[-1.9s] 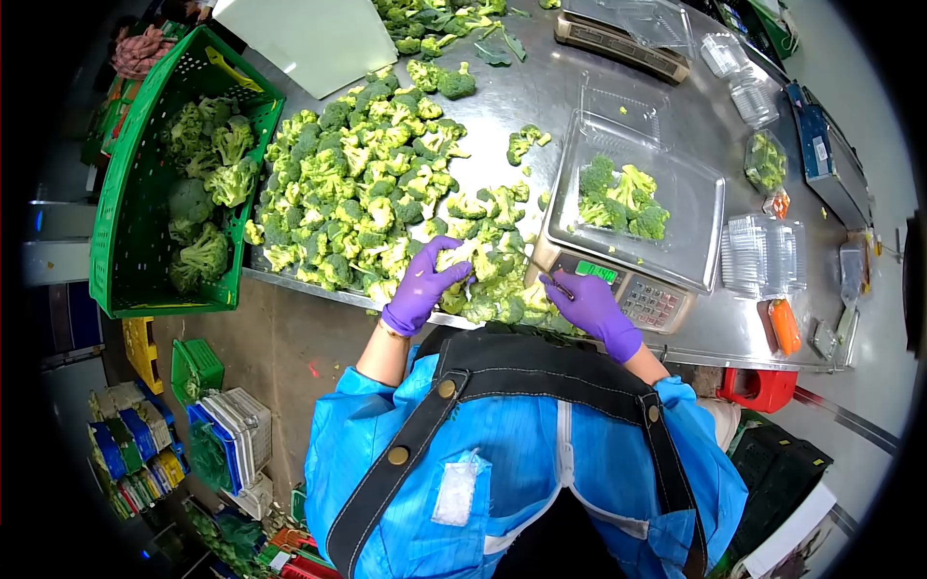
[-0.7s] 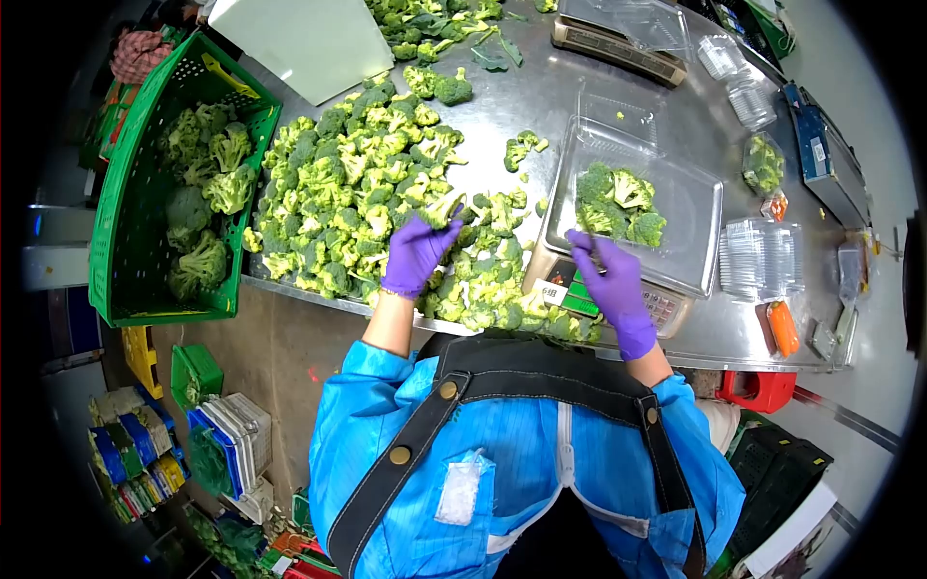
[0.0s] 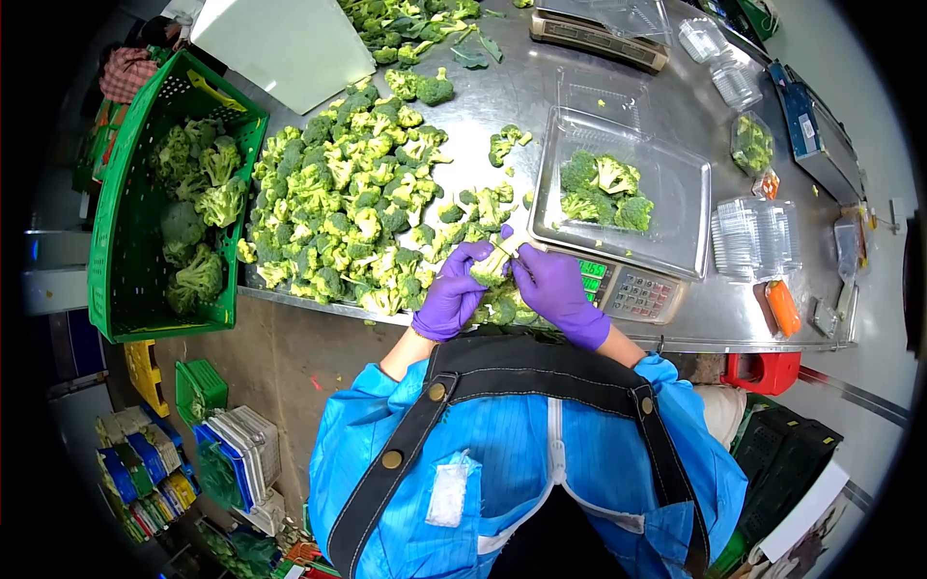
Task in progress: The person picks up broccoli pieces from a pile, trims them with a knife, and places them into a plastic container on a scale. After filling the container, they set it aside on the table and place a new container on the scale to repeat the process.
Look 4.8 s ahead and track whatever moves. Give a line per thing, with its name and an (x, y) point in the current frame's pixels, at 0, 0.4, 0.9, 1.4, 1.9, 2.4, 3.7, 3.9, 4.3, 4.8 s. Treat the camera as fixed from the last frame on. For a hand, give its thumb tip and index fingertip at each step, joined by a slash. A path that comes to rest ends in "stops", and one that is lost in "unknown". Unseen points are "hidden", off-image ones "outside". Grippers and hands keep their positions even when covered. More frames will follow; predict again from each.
curved knife with wooden handle: (503, 250) (533, 256) (640, 177) (647, 196) (586, 224) (550, 216) (631, 191) (613, 201) (578, 216) (673, 189)
broccoli floret: (490, 269) (468, 258) (589, 176) (591, 175) (591, 175) (591, 175) hidden hidden hidden hidden
broccoli floret: hidden hidden hidden hidden (404, 171) (508, 224) (590, 176) stops
broccoli floret: hidden hidden hidden hidden hidden hidden hidden hidden (455, 199) (633, 182)
broccoli floret: hidden hidden hidden hidden hidden hidden hidden hidden (431, 244) (484, 237)
left hand: (483, 284)/(480, 252) (460, 273)/(464, 240) (493, 252)/(521, 247) (427, 227)/(422, 213) (430, 195)/(423, 174) (481, 209)/(502, 206) (409, 211)/(417, 193) (422, 226)/(431, 185) (433, 194)/(457, 181) (471, 208)/(506, 208)
right hand: (517, 264)/(515, 255) (523, 280)/(525, 255) (605, 196)/(615, 179) (618, 208)/(623, 190) (566, 241)/(565, 224) (518, 256)/(539, 192) (605, 211)/(608, 187) (591, 218)/(594, 196) (549, 246)/(556, 207) (625, 202)/(648, 173)

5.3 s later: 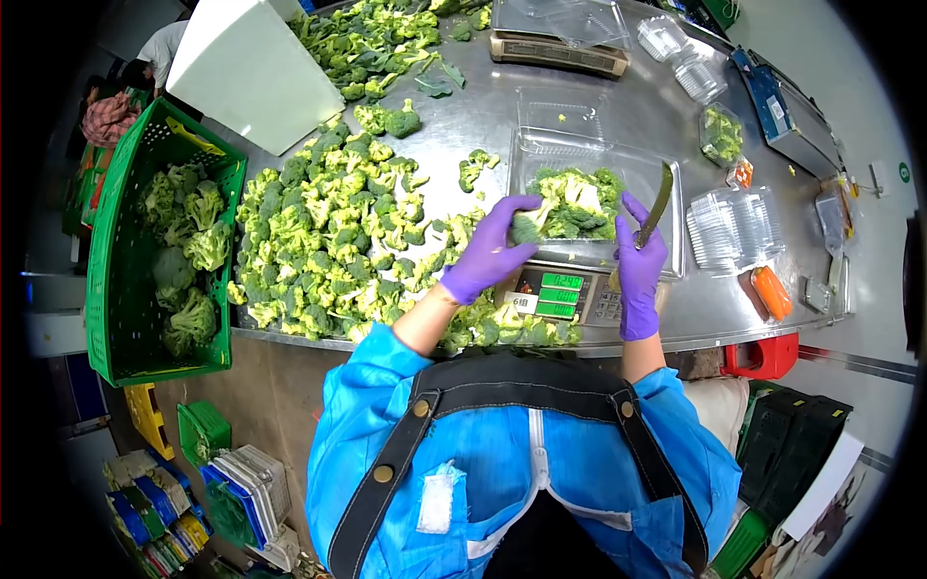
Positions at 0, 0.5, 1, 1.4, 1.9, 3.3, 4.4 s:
curved knife with wooden handle: (656, 210) (650, 218) (636, 224) (635, 227) (659, 237) (665, 242) (609, 172)
broccoli floret: (532, 221) (550, 219) stops
broccoli floret: hidden hidden (344, 231) (359, 224) (550, 187) (539, 193) (539, 193)
broccoli floret: hidden hidden hidden hidden hidden (355, 242) (445, 239)
left hand: (532, 245)/(538, 203) (519, 242)/(512, 205) (359, 246)/(344, 227) (349, 229)/(354, 212) (554, 205)/(546, 170) (366, 255)/(349, 233) (428, 257)/(433, 219)
right hand: (618, 220)/(628, 200) (613, 229)/(621, 208) (603, 233)/(606, 213) (598, 237)/(599, 219) (617, 240)/(619, 219) (628, 239)/(628, 225) (580, 208)/(583, 173)

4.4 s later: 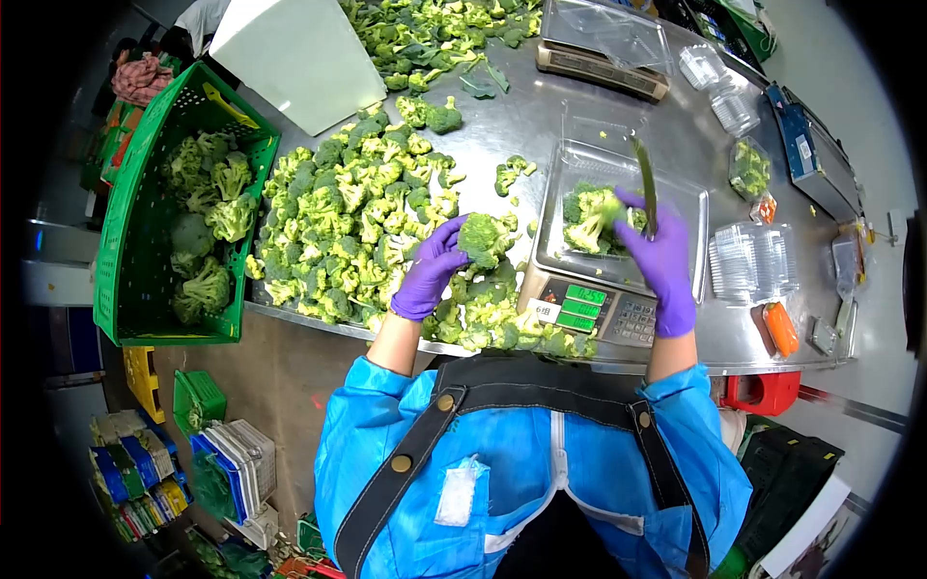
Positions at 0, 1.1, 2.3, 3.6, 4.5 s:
curved knife with wooden handle: (649, 194) (579, 247) (590, 265) (567, 274) (571, 269)
broccoli floret: (484, 239) (510, 282) (515, 276) (511, 283) (525, 288)
left hand: (466, 254)/(472, 218) (480, 271)/(510, 264) (516, 308)/(512, 247) (489, 268)/(506, 258) (520, 305)/(522, 268)
right hand: (618, 226)/(624, 192) (546, 275)/(541, 262) (543, 290)/(550, 265) (542, 311)/(546, 305) (542, 293)/(545, 286)

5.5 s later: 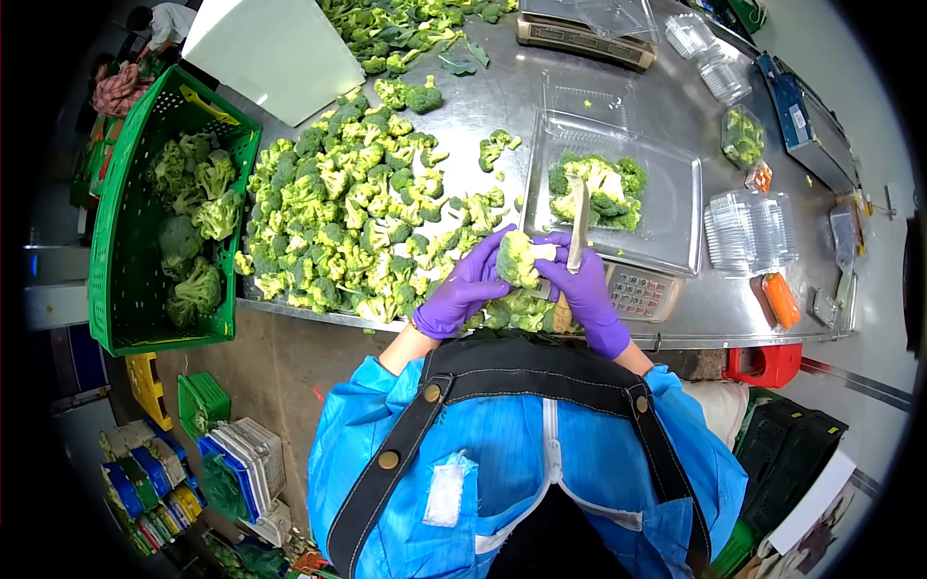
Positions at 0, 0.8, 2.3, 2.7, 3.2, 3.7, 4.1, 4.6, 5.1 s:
curved knife with wooden handle: (578, 239) (556, 244) (527, 264) (535, 290) (650, 264) (658, 259) (651, 256) (595, 253) (563, 244)
broccoli floret: (519, 258) (518, 263) (502, 257) (513, 281) (573, 189) (581, 163) stops
left hand: (510, 293)/(520, 233) (514, 282)/(514, 250) (492, 284)/(497, 235) (499, 306)/(504, 259) (577, 204)/(573, 166) (549, 188)/(545, 148) (539, 220)/(535, 196) (436, 205)/(426, 188) (398, 161)/(399, 158)
right hand: (537, 264)/(537, 240) (531, 281)/(535, 265) (550, 286)/(542, 265) (545, 296)/(540, 288) (617, 269)/(616, 254) (626, 260)/(621, 250) (616, 259)/(613, 249) (564, 272)/(554, 265) (553, 270)/(522, 276)

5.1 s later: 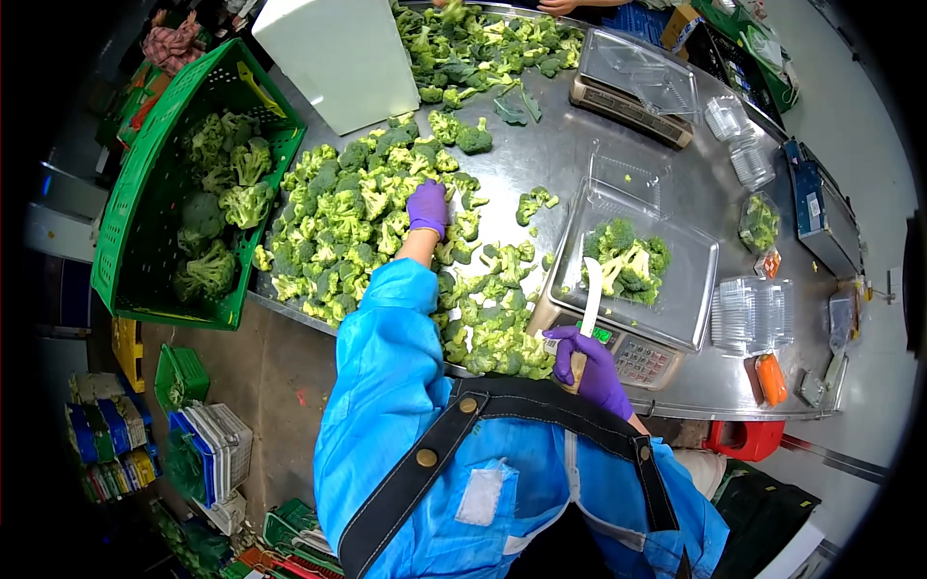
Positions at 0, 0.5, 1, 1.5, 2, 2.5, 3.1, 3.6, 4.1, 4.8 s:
curved knife with wooden handle: (591, 311) (622, 308) (679, 277) (706, 296) (715, 315) (583, 322) (570, 313) (517, 332) (517, 333) (510, 345)
broccoli floret: (432, 182) (502, 234) (659, 272) stops
large broccoli floret: hidden hidden hidden (386, 192) (423, 196) (548, 310) (533, 352) (514, 313) (517, 323) (515, 332)
left hand: (440, 197)/(441, 193) (480, 213)/(486, 218) (590, 260)/(605, 258) (390, 214)/(388, 192) (390, 199)/(400, 193) (503, 281)/(533, 275) (532, 355)/(540, 332) (495, 289)/(534, 295) (509, 352)/(526, 308) (512, 368)/(527, 317)
right hand: (578, 333)/(549, 334) (588, 330)/(576, 305) (653, 282)/(683, 257) (679, 291)/(703, 269) (682, 307)/(700, 283) (552, 340)/(573, 290) (547, 340)/(550, 319) (535, 358)/(537, 349) (536, 359)/(539, 354) (527, 367)/(542, 363)

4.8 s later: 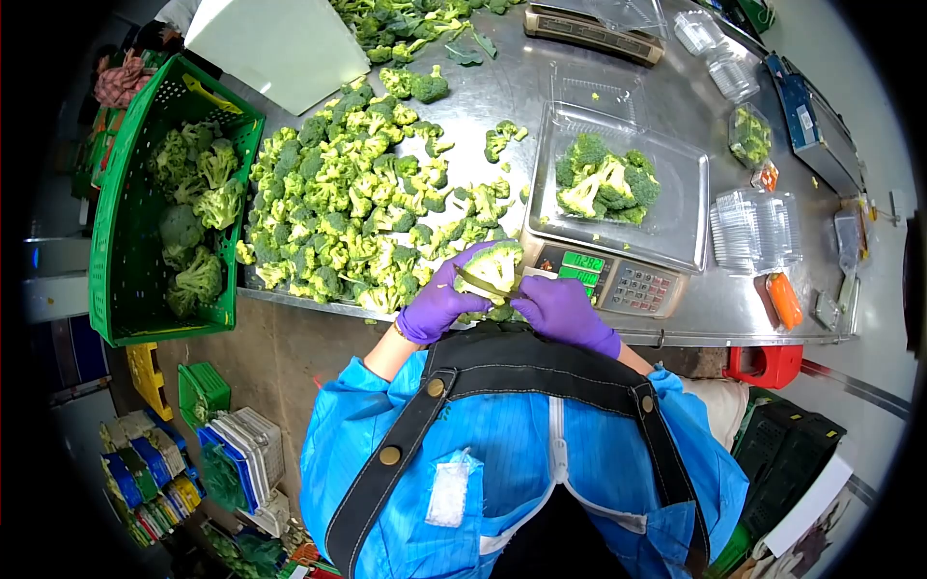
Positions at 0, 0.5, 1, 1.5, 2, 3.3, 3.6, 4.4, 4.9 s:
curved knife with wooden handle: (488, 287) (497, 280) (593, 247) (624, 127) (533, 263) (707, 253) (697, 171) (685, 209) (676, 223)
large broccoli floret: (490, 271) (499, 283) (501, 303) (503, 269) (533, 247) hidden hidden hidden hidden
cut broccoli floret half: hidden hidden (555, 255) (617, 143) (618, 140) (618, 140) (618, 140) hidden hidden
left hand: (491, 310)/(501, 253) (491, 282)/(506, 257) (496, 316)/(529, 272) (490, 272)/(518, 241) (537, 259)/(535, 233) (571, 132)/(557, 111) (546, 99)/(536, 101) (560, 182)/(551, 149) (559, 202)/(557, 158)
right hand: (509, 307)/(527, 301) (513, 300)/(522, 302) (550, 280)/(559, 232) (621, 146)/(638, 124) (536, 279)/(546, 222) (672, 242)/(664, 234) (689, 168)/(681, 159) (662, 214)/(663, 196) (656, 224)/(648, 221)

